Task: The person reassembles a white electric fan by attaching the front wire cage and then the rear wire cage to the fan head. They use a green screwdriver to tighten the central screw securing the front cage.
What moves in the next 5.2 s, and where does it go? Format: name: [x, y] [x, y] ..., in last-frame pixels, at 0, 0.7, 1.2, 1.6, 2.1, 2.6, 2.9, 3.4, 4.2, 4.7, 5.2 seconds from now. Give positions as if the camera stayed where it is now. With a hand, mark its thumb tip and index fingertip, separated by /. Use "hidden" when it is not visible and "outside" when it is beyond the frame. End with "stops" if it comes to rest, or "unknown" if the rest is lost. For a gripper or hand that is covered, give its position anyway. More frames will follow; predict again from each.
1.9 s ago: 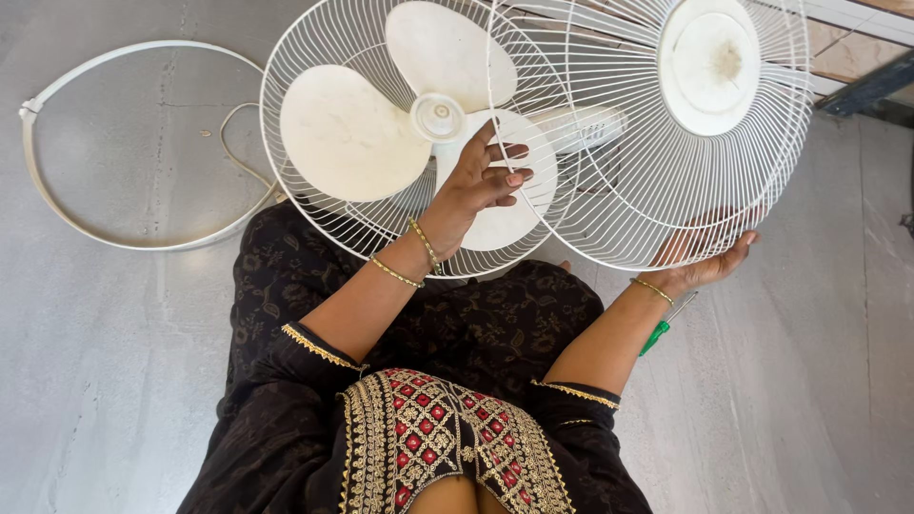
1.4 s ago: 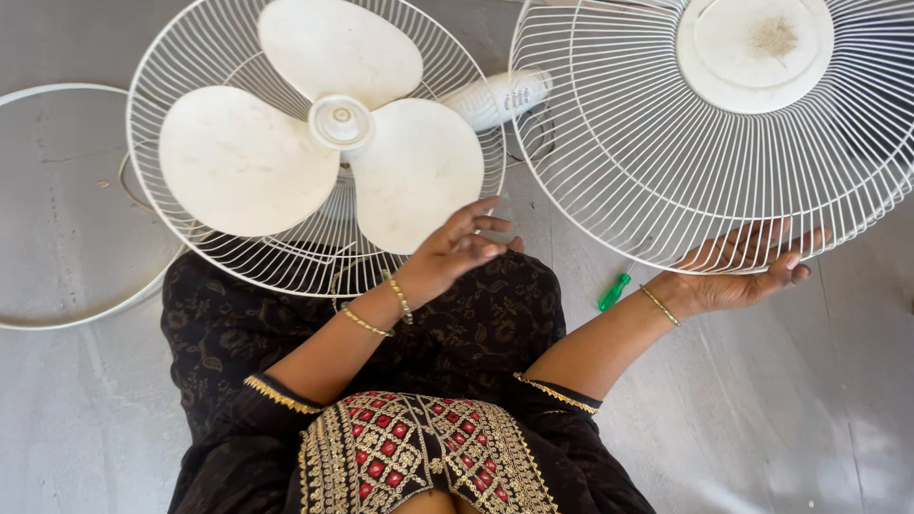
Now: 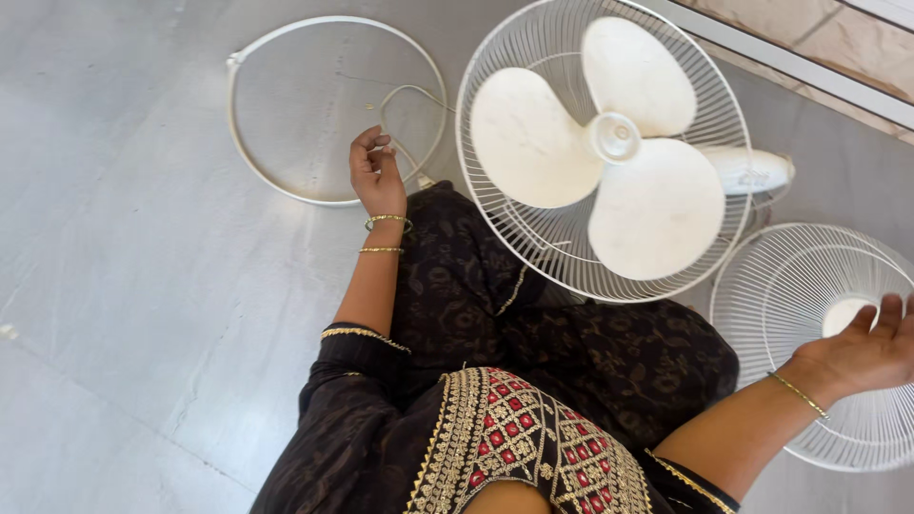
white plastic rim ring: [338, 110] [331, 104] [258, 31] [253, 118] [556, 32] [581, 141] [583, 145] [584, 134] [576, 146] [571, 148] [570, 156]
white three-blade fan with rear cage: [614, 138] [614, 138] [610, 166] [592, 124] [601, 135] [599, 132] [595, 135] [593, 129] [587, 133] [570, 137] [573, 144]
left hand: [386, 152]/[379, 133] [330, 193]/[301, 201] [297, 183]/[300, 182] [361, 130]/[343, 119] [402, 131]/[399, 109] [422, 141]/[421, 107] [428, 138]/[421, 103] [423, 145]/[422, 103] [432, 111]/[417, 63] [467, 34]/[469, 24] [454, 37]/[458, 36]
right hand: outside [718, 209]/[722, 206] [722, 219]/[740, 221] [697, 221]/[711, 206] [745, 213]/[727, 194] [715, 204]/[722, 192] [719, 213]/[736, 198] [721, 218]/[731, 202] [711, 215]/[723, 198] [708, 210]/[722, 192] [713, 207]/[724, 189]

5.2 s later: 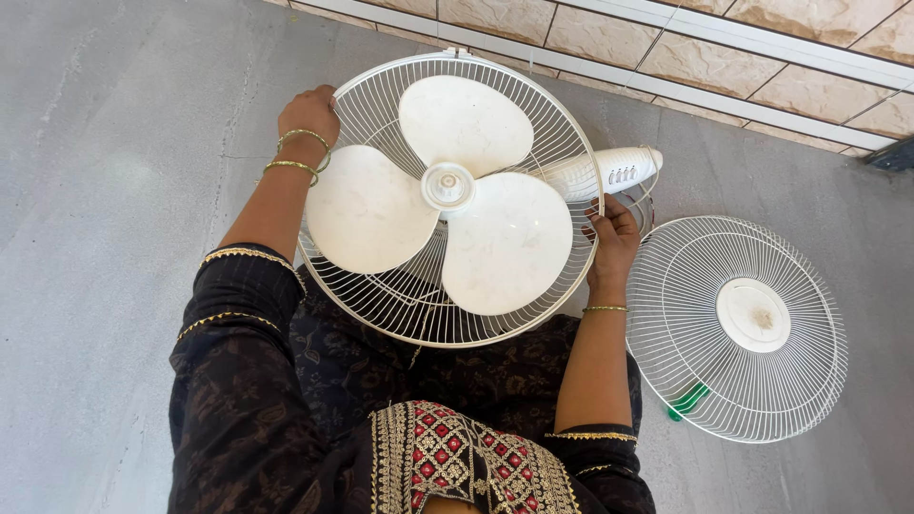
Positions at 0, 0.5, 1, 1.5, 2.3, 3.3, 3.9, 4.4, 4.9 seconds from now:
white plastic rim ring: [448, 198] [452, 198] [458, 185] [459, 185] [459, 181] [453, 156] [455, 156] [453, 178] [461, 193]
white three-blade fan with rear cage: [447, 187] [454, 186] [457, 176] [459, 177] [466, 170] [461, 142] [460, 140] [463, 144] [475, 161]
left hand: [326, 104]/[331, 102] [324, 134]/[321, 100] [318, 217]/[328, 212] [312, 210]/[307, 192] [423, 321]/[414, 297] [412, 258]/[411, 251] [419, 262]/[424, 251] [419, 272]/[426, 261] [438, 305]/[460, 299]
right hand: [595, 216]/[600, 198] [605, 211]/[601, 199] [604, 208]/[598, 194] [603, 211]/[603, 196] [609, 212]/[614, 199] [487, 273]/[519, 259] [544, 239]/[552, 253] [586, 210]/[605, 195] [608, 213]/[607, 195]

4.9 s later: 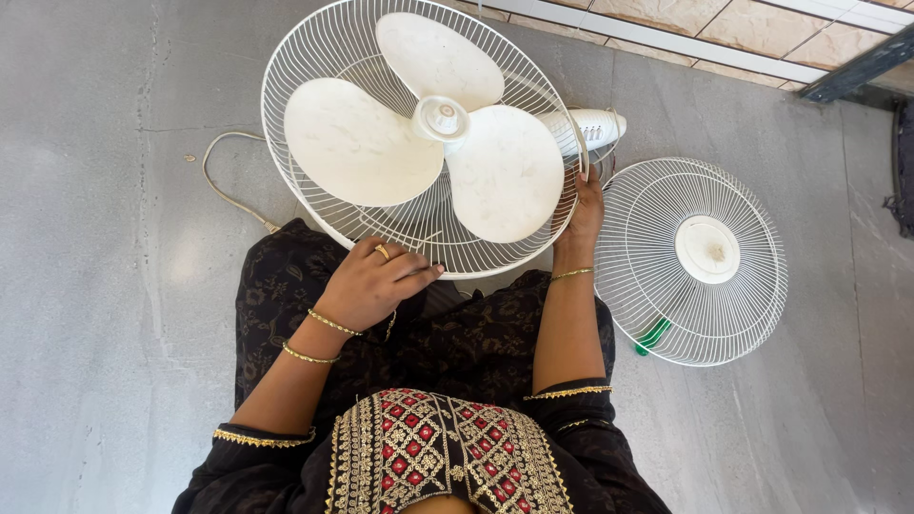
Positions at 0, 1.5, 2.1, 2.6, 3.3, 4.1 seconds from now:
white three-blade fan with rear cage: [441, 121] [457, 118] [463, 110] [463, 113] [457, 123] [464, 148]
left hand: [416, 276]/[438, 268] [324, 135]/[334, 139] [276, 97]/[298, 94] [282, 100]/[290, 91] [278, 109]/[280, 108] [293, 136]/[289, 111]
right hand: [576, 172]/[574, 154] [588, 183]/[585, 162] [596, 184]/[592, 165] [596, 184]/[596, 167] [594, 187]/[597, 183] [594, 197]/[599, 188]

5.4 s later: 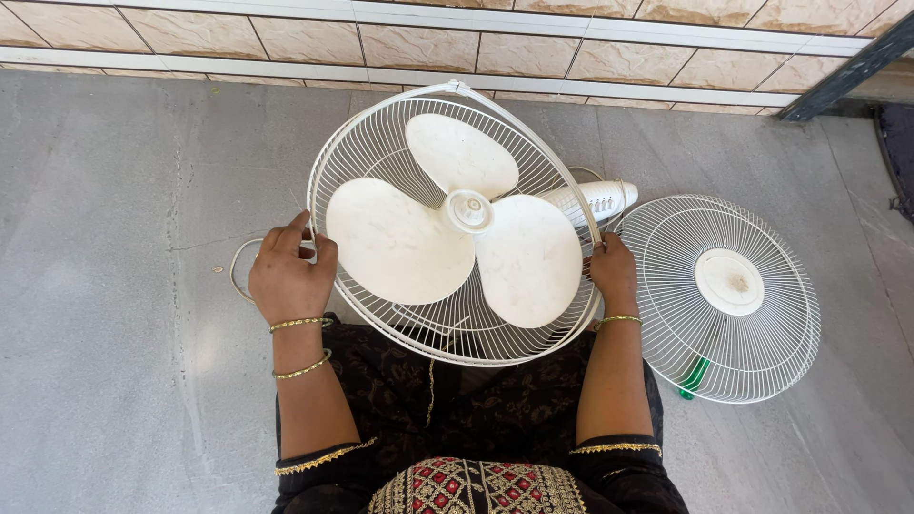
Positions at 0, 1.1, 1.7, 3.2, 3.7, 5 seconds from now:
left hand: [321, 238]/[307, 216] [310, 246]/[301, 221] [326, 196]/[303, 162] [341, 127]/[339, 135] [340, 136]/[332, 144] [359, 328]/[316, 297]

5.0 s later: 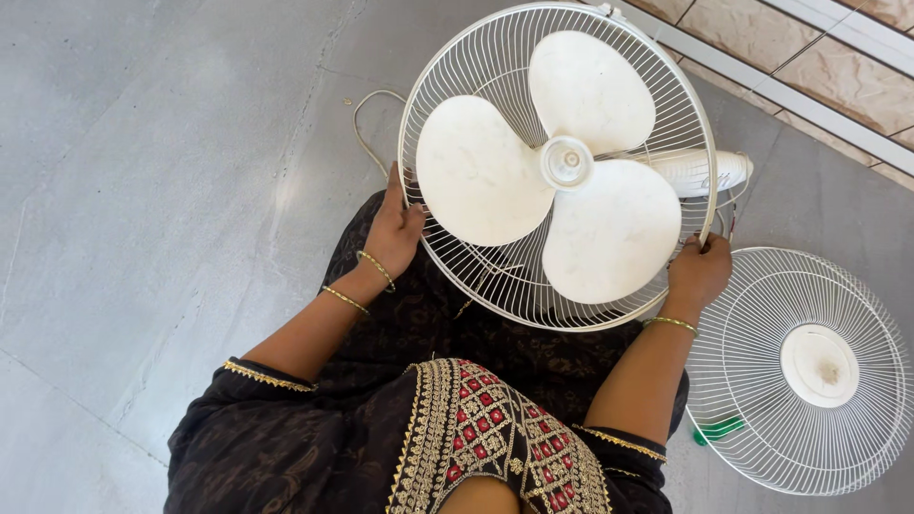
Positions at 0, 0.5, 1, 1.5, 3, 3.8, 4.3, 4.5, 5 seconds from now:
white plastic rim ring: [557, 167] [557, 171] [556, 163] [556, 149] [581, 138] [555, 154] [556, 168] stops
white three-blade fan with rear cage: [566, 163] [566, 165] [570, 154] [571, 142] [593, 125] [568, 140] [572, 168] stops
left hand: [418, 210]/[395, 162] [415, 209]/[394, 157] [478, 285]/[477, 283] [462, 250]/[463, 256] [501, 229]/[510, 206] [483, 270]/[478, 262] [469, 300]/[466, 293] stops
right hand: [694, 238]/[702, 237] [694, 239]/[701, 236] [696, 231]/[700, 227] [689, 226]/[697, 223] [586, 266]/[619, 258] [710, 228]/[703, 221] [693, 237]/[684, 236] [689, 242]/[689, 243] [696, 235]/[703, 245]

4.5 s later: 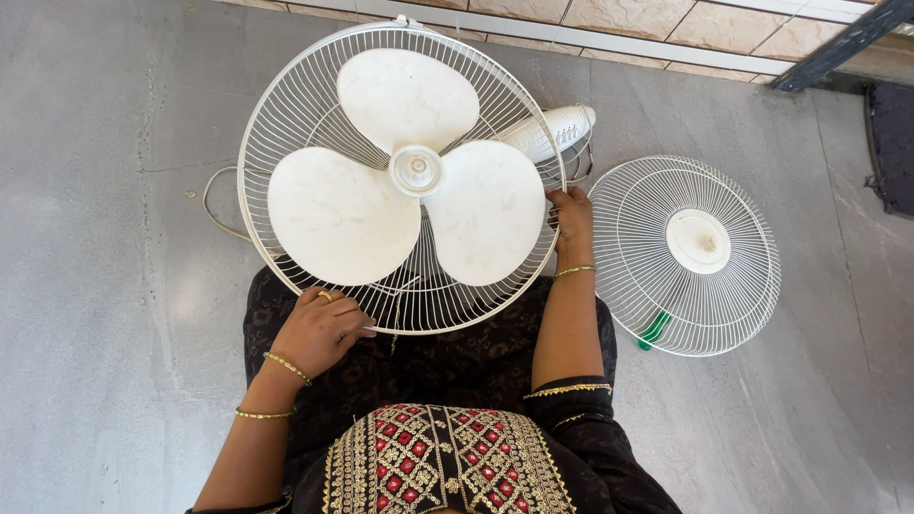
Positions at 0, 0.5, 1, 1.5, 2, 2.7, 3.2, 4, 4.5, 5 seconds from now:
white plastic rim ring: [401, 177] [403, 178] [396, 179] [405, 184] [400, 191] [391, 202] [400, 205] [395, 198] [392, 200] [397, 191]
white three-blade fan with rear cage: [416, 170] [413, 171] [403, 165] [405, 168] [411, 176] [396, 185] [393, 193] [396, 187] [392, 193] [399, 189]
left hand: [365, 332]/[361, 328] [366, 335]/[364, 330] [364, 331]/[352, 319] [271, 155]/[250, 129] [388, 55]/[364, 14] [360, 33]/[347, 45] [307, 58]/[311, 62] [229, 185]/[219, 196] [229, 213]/[228, 218] [251, 239]/[214, 211]
right hand: [549, 191]/[551, 192] [550, 183]/[560, 189] [546, 191]/[555, 164] [545, 193]/[553, 167] [543, 197]/[552, 167] [538, 195]/[544, 165] [537, 189]/[538, 159] [535, 190]/[537, 164] [536, 192]/[540, 163] [540, 188]/[544, 163]

